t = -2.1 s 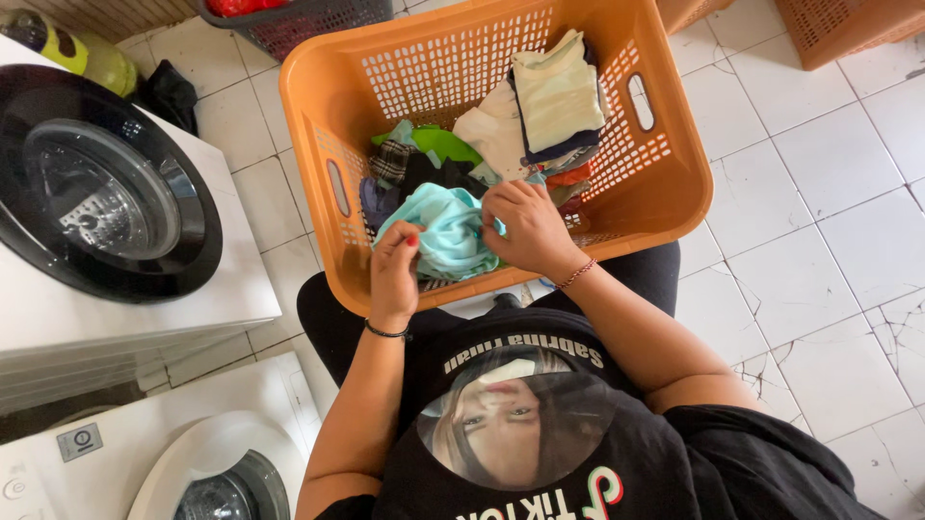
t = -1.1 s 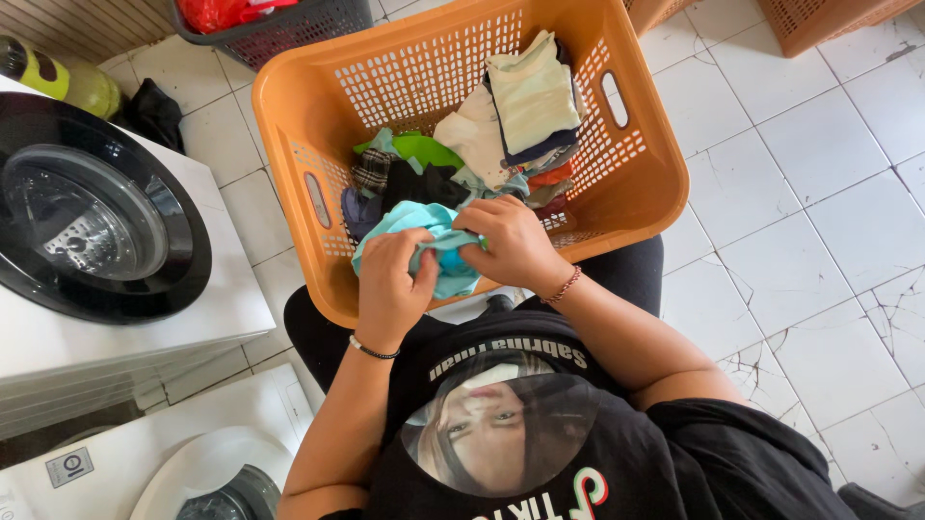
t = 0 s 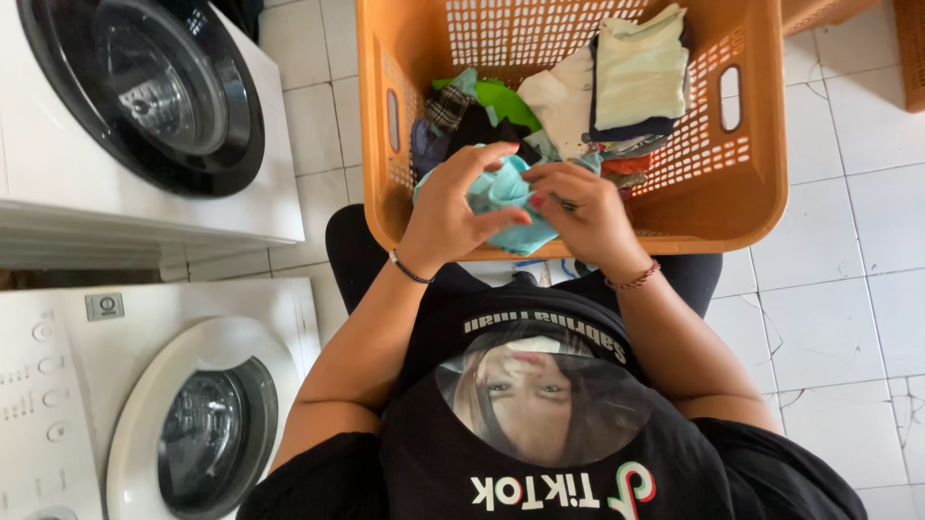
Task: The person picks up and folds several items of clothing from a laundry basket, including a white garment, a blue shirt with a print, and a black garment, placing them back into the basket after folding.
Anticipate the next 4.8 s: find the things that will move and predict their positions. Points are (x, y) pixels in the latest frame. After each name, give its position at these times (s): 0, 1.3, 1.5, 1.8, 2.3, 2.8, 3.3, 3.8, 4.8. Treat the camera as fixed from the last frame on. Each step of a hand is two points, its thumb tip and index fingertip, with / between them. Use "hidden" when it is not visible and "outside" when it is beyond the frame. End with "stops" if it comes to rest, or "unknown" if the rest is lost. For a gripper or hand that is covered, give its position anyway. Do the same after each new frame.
light blue printed T-shirt: (499, 199) (513, 174) (514, 199) (479, 171) (485, 142) (444, 142) (480, 169) (518, 161) (498, 169)
left hand: (524, 217)/(507, 154) (510, 179)/(502, 157) (515, 177)/(507, 155) (483, 136)/(487, 138) (469, 131)/(480, 136) (359, 84)/(370, 106) (463, 109)/(467, 126) (511, 195)/(494, 154) (453, 150)/(465, 158)
right hand: (538, 201)/(534, 194) (550, 160)/(548, 149) (528, 159)/(526, 142) (512, 193)/(511, 174) (522, 187)/(506, 159) (573, 177)/(564, 170) (502, 174)/(507, 160) (573, 133)/(564, 136) (528, 200)/(526, 181)

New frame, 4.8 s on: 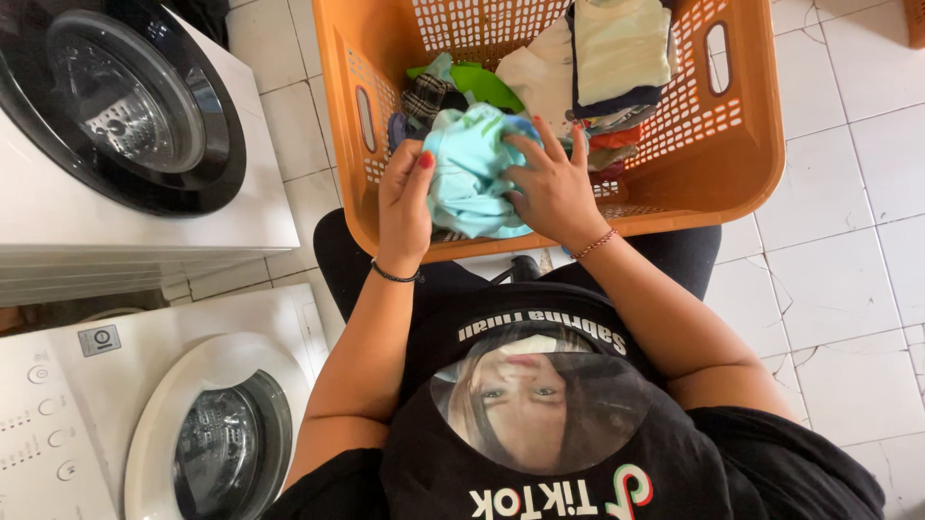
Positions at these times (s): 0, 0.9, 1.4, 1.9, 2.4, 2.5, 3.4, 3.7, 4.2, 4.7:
light blue printed T-shirt: (477, 170) (483, 176) (488, 176) (480, 176) (477, 178) (476, 175) (473, 178) (472, 180) (475, 181) (482, 189)
left hand: (427, 158)/(440, 165) (487, 207)/(476, 169) (458, 191)/(459, 186) (467, 214)/(467, 208) (505, 214)/(490, 209) (485, 197)/(490, 196) (501, 254)/(505, 249) (490, 259)/(503, 261) (487, 266)/(493, 261) (474, 263)/(471, 255)
right hand: (512, 197)/(508, 178) (531, 194)/(525, 189) (552, 183)/(547, 154) (529, 189)/(529, 183) (538, 208)/(533, 206) (533, 218)/(529, 215) (523, 236)/(507, 226) (518, 261)/(507, 255) (521, 248)/(520, 237) (536, 267)/(546, 256)

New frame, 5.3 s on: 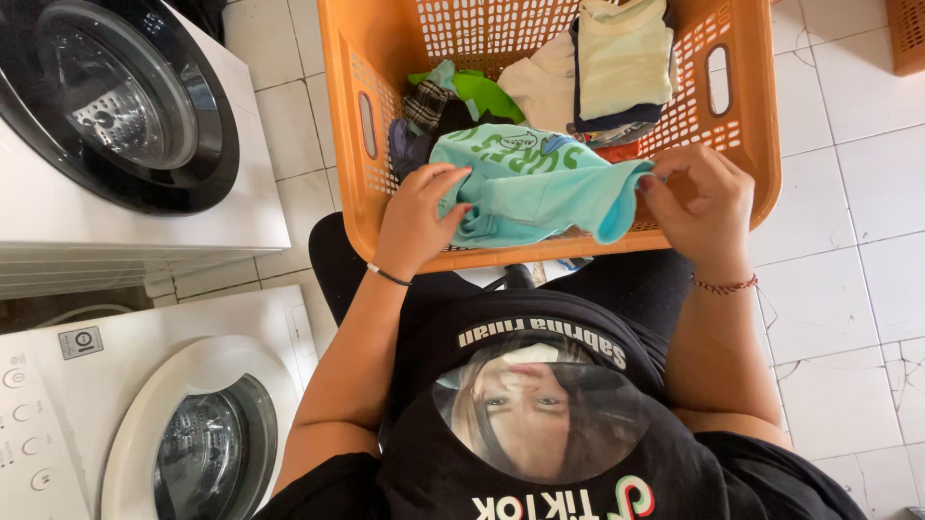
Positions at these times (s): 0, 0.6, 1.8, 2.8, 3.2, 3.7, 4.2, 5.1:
light blue printed T-shirt: (523, 185) (523, 182) (567, 193) (527, 188) (616, 133) (417, 173) (424, 179) (429, 156)
left hand: (470, 206)/(467, 170) (506, 208)/(498, 198) (503, 200)/(519, 192) (433, 161)/(436, 157) (463, 265)/(481, 252) (357, 279)/(333, 252) (359, 296)/(343, 266) (327, 228)/(332, 214)
right hand: (646, 175)/(661, 176) (661, 165)/(664, 158) (677, 176)/(668, 176) (729, 151)/(728, 130) outside (484, 193)/(507, 179) (551, 200)/(549, 188) (534, 182)/(545, 181)

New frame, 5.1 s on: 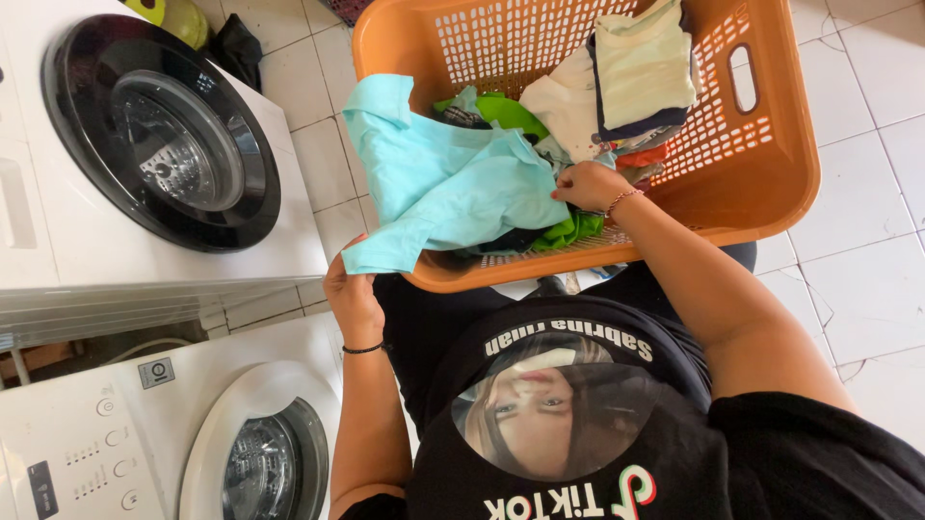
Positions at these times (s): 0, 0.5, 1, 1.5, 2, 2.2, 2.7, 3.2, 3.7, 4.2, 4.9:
light blue printed T-shirt: (451, 181) (423, 168) (520, 177) (421, 178) (445, 208) (446, 205) (450, 205) (453, 208) (444, 196) (450, 200) (465, 201)
left hand: (360, 253)/(364, 240) (221, 259)/(219, 238) (268, 120)/(270, 102) (281, 315)/(282, 308) (347, 344)/(368, 330) (345, 333)/(359, 321) (372, 318)/(388, 305) (349, 163)/(364, 165) (327, 160)/(340, 168) (324, 147)/(337, 155) (442, 221)/(432, 188)
right hand: (553, 197)/(564, 195) (722, 93)/(720, 85) (743, 19)/(736, 36) (762, 132)/(742, 134) (604, 239)/(601, 237) (608, 239)/(604, 236) (619, 236)/(614, 235) (516, 159)/(538, 165) (517, 160)/(538, 168) (524, 134)/(536, 134) (536, 221)/(529, 183)

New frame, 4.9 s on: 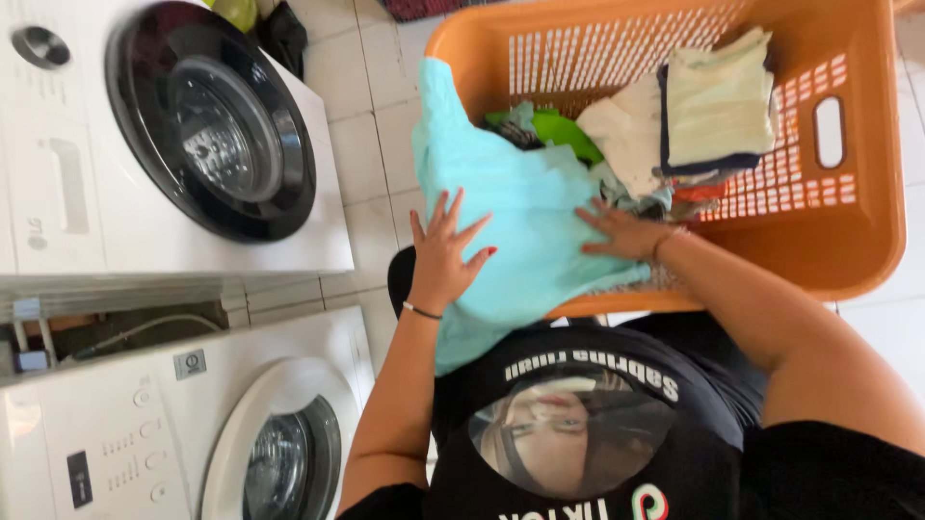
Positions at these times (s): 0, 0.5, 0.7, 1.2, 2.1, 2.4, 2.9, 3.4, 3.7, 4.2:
light blue printed T-shirt: (513, 224) (497, 210) (500, 213) (504, 210) (499, 188) (500, 195) (501, 193) (496, 209) stops
left hand: (492, 247)/(484, 212) (455, 344)/(434, 301) (457, 367)/(446, 321) (402, 318)/(403, 317) (399, 227)/(404, 232) (405, 244)/(401, 245) (418, 254)/(422, 245) (417, 254)/(418, 241) (417, 209)/(421, 206) (417, 251)/(419, 246)
right hand: (582, 249)/(575, 206) (612, 267)/(594, 249) (609, 264)/(601, 255) (649, 236)/(634, 231) (610, 231)/(597, 224) (644, 213)/(635, 209) (484, 245)/(475, 218) (480, 189)/(473, 190) (476, 203)/(475, 192) (498, 226)/(488, 216)

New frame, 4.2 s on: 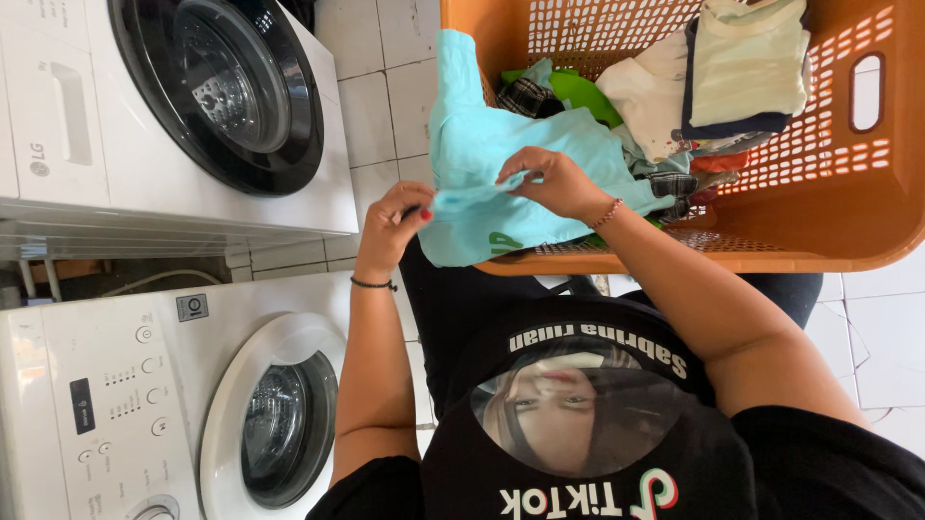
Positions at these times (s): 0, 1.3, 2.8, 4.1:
light blue printed T-shirt: (513, 173) (506, 178) (516, 199) (533, 197)
left hand: (428, 213)/(430, 208) (419, 109)/(433, 105) (488, 210)/(479, 160) (489, 219)/(473, 172)
right hand: (512, 194)/(503, 182) (551, 136)/(543, 118) (520, 174)/(529, 125) (595, 161)/(610, 166)

